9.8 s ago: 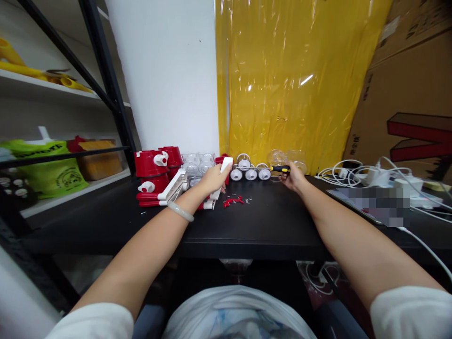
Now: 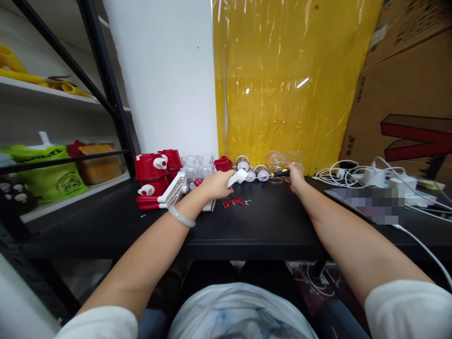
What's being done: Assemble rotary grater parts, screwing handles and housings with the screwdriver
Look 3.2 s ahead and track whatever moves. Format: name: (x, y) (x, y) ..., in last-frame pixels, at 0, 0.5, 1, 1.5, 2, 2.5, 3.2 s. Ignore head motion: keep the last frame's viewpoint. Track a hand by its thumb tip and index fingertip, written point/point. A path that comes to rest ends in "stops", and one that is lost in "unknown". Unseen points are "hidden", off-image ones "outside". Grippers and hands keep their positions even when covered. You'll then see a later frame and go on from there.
black and yellow screwdriver: hidden (279, 163) (271, 154) stops
white grater crank handle: (234, 180) (216, 167) (217, 165) (217, 163) stops
left hand: (232, 191)/(234, 183) (225, 169)/(224, 168) unknown

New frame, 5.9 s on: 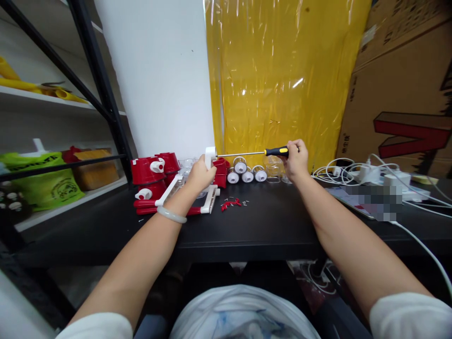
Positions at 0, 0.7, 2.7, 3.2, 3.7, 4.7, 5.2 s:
black and yellow screwdriver: (266, 152) (263, 156) (260, 169) (262, 173) (260, 171) (262, 169) (261, 165)
white grater crank handle: (209, 161) (212, 167) (212, 173) stops
left hand: (213, 168)/(213, 162) (215, 174)/(217, 170) (214, 180)/(216, 181) stops
right hand: (287, 140)/(291, 148) (281, 142)/(283, 154) (270, 161)/(274, 168) (273, 165)/(271, 176) (270, 163)/(273, 171) (273, 161)/(274, 170) (275, 162)/(275, 157)

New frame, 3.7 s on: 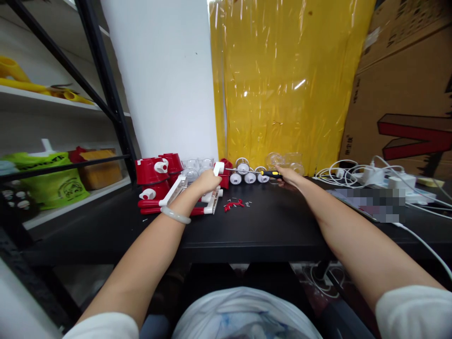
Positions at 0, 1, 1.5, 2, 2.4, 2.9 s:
right hand: (273, 165)/(276, 172) (276, 162)/(277, 171) (277, 163)/(278, 158) (274, 162)/(276, 165) (277, 164)/(279, 161) (273, 164)/(276, 171)

